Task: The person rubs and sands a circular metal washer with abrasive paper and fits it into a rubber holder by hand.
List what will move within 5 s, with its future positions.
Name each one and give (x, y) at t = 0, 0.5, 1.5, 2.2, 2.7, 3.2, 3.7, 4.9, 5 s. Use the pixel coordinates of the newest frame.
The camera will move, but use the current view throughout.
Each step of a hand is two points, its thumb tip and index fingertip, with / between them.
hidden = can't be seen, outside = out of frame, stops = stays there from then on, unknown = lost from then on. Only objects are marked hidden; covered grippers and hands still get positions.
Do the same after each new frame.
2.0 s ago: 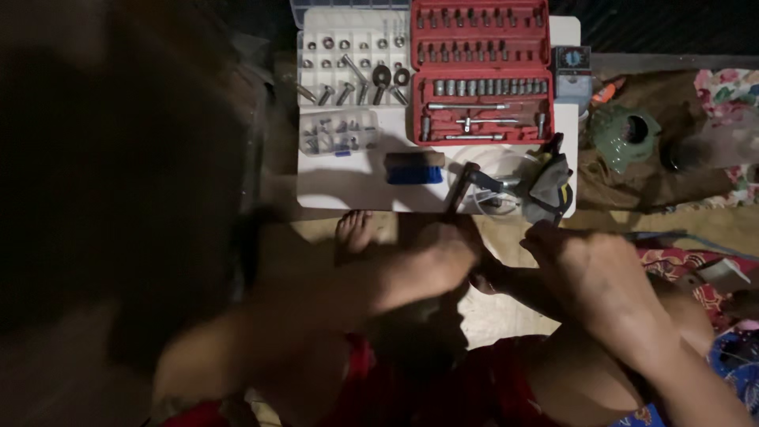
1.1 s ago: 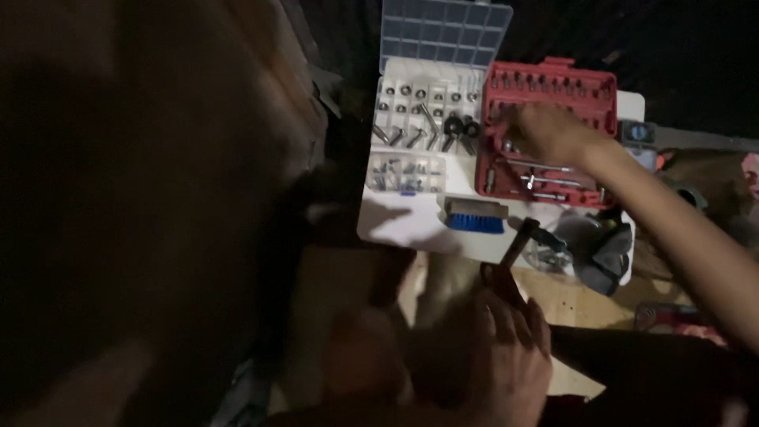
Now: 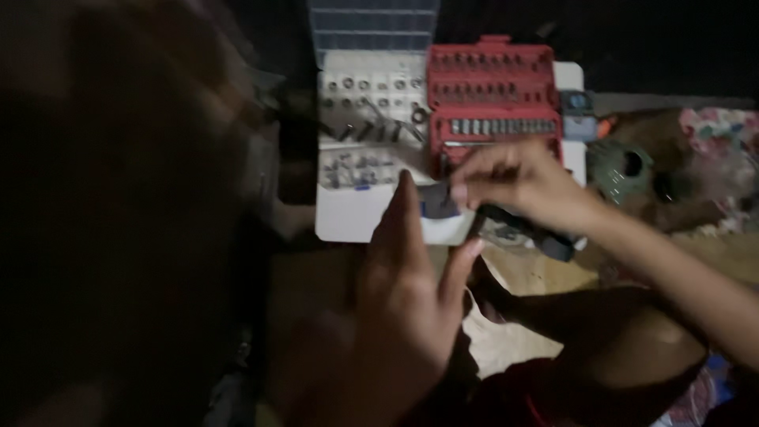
large dark metal washer: (439, 199) (515, 267) (585, 306) (611, 314) (595, 318) (597, 329) (608, 334) (596, 320) (595, 322)
folded brown sandpaper strip: (477, 223) (477, 223) hidden (573, 325) (572, 327) (601, 318) (609, 335) (613, 319) (612, 321)
left hand: (479, 244)/(415, 172) (463, 244)/(492, 227) (515, 267)/(524, 240) (534, 286)/(534, 259) (527, 284)/(531, 263) (533, 292)/(538, 273) (542, 300)/(545, 280) (548, 299)/(539, 267) (550, 299)/(543, 274)
right hand: (463, 192)/(457, 190) (503, 226)/(493, 219) (482, 285)/(461, 284) (558, 294)/(573, 274) (557, 281)/(572, 274) (580, 264)/(590, 251) (582, 270)/(589, 259) (579, 266)/(582, 249) (581, 265)/(581, 249)

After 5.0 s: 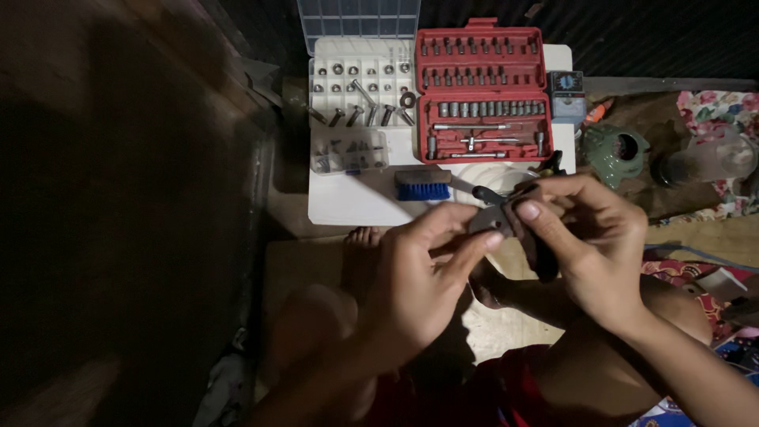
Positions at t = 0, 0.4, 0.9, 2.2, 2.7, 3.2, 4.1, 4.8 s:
large dark metal washer: (493, 223) (492, 237) (494, 204) (498, 222) (496, 221) (503, 225) (513, 230) (508, 239)
folded brown sandpaper strip: (534, 237) (518, 246) (513, 245) (531, 217) (515, 218) (518, 217) (541, 206) (515, 244)
left hand: (495, 236)/(491, 214) (479, 250)/(486, 211) (480, 225)/(486, 216) (492, 246)/(493, 217) (486, 245)/(488, 215) (477, 253)/(484, 218) (480, 252)/(489, 222) (485, 234)/(511, 200)
right hand: (532, 207)/(532, 192) (511, 220)/(510, 203) (527, 222)/(532, 211) (531, 223)/(534, 207) (520, 228)/(532, 216) (527, 231)/(539, 211) (546, 199)/(557, 161) (501, 271)/(526, 224)

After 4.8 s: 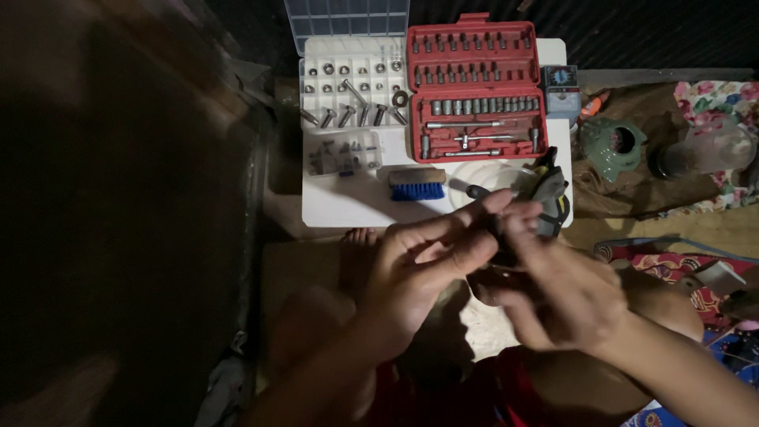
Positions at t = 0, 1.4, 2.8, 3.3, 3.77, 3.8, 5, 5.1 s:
large dark metal washer: (498, 237) (495, 233) (493, 233) (475, 227) (372, 184) (367, 182) hidden hidden
folded brown sandpaper strip: (508, 242) (523, 239) (531, 245) (549, 247) (534, 215) (527, 218) hidden hidden
left hand: (475, 233)/(502, 198) (473, 227)/(503, 232) (475, 232)/(511, 219) (447, 213)/(478, 234) (380, 189)/(394, 165) (375, 181)/(387, 161) (380, 85)/(383, 89) (381, 85)/(386, 87)
right hand: (494, 270)/(517, 222) (520, 244)/(538, 235) (531, 248)/(539, 236) (562, 224)/(548, 236) (521, 220)/(508, 192) (522, 227)/(512, 200) (517, 329)/(533, 329) (518, 329)/(534, 330)

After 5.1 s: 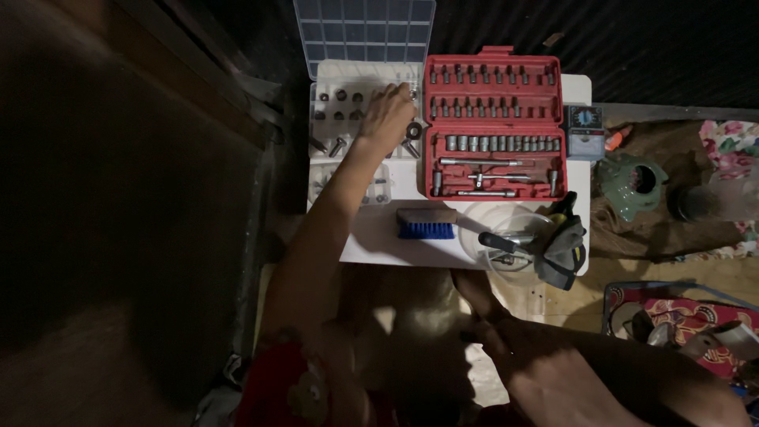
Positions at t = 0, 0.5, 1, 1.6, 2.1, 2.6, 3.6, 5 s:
smaller rusty washer with wide hole: (413, 130) (437, 128) (470, 125) (512, 303) (506, 316) (500, 334) (506, 340) (507, 340)
folded brown sandpaper strip: hidden hidden (538, 293) (539, 306) (537, 316) (525, 324) (537, 326) (537, 319)
left hand: (395, 117)/(400, 119) (416, 117)/(421, 118) (460, 120)/(463, 113) (500, 304)/(500, 283) (498, 344)/(498, 293) (488, 355)/(497, 312) (497, 362)/(497, 315) (498, 358)/(502, 311)
right hand: (527, 391)/(545, 393) (521, 392)/(539, 391) (554, 349)/(529, 287) (540, 318)/(527, 315) (528, 320)/(516, 317) (517, 334)/(513, 337) (523, 332)/(511, 332) (518, 324)/(520, 321)

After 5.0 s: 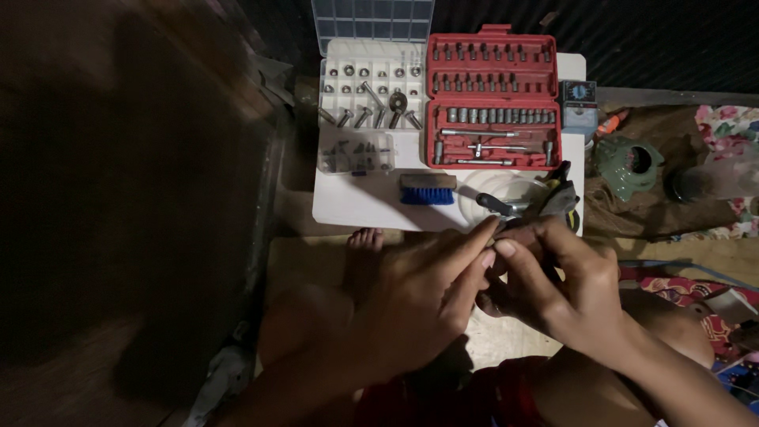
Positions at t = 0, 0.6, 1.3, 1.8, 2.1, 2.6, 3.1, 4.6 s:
smaller rusty washer with wide hole: (495, 237) (505, 250) (507, 254) (494, 263) (492, 275) (510, 271) (513, 262) (513, 260)
folded brown sandpaper strip: (525, 242) (536, 238) (533, 245) (525, 258) (525, 273) (535, 260) (580, 257) (549, 270)
left hand: (487, 258)/(490, 218) (494, 274)/(503, 240) (498, 277)/(516, 220) (491, 293)/(504, 250) (488, 292)/(484, 304) (496, 310)/(516, 247) (500, 292)/(514, 234) (509, 287)/(521, 231)
right hand: (508, 248)/(510, 246) (526, 258)/(524, 253) (523, 252)/(518, 266) (518, 272)/(515, 265) (516, 292)/(533, 273) (519, 274)/(524, 287) (574, 264)/(574, 259) (534, 266)/(550, 248)

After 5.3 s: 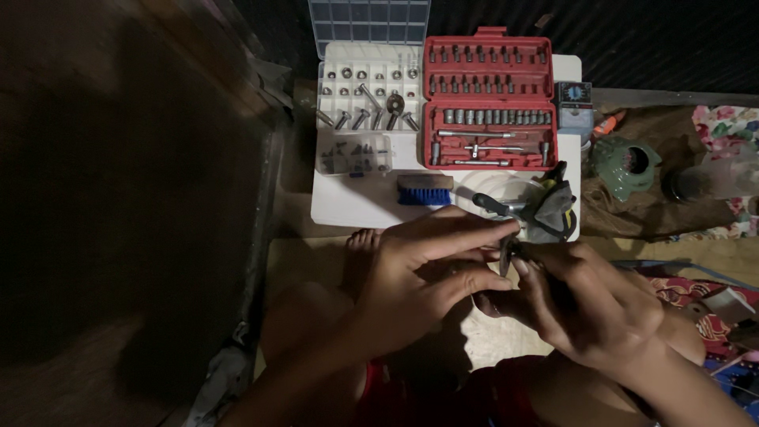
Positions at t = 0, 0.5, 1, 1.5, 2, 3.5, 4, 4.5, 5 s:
folded brown sandpaper strip: (546, 272) (548, 275) (547, 279) (565, 283) (580, 270) (556, 278) (558, 281) (563, 287) (562, 278)
right hand: (526, 268)/(543, 258) (536, 267)/(542, 268) (533, 276)/(539, 258) (549, 268)/(563, 258) (554, 254)/(575, 240) (530, 267)/(539, 243) (528, 268)/(536, 248) (529, 269)/(538, 246) (525, 262)/(532, 243)

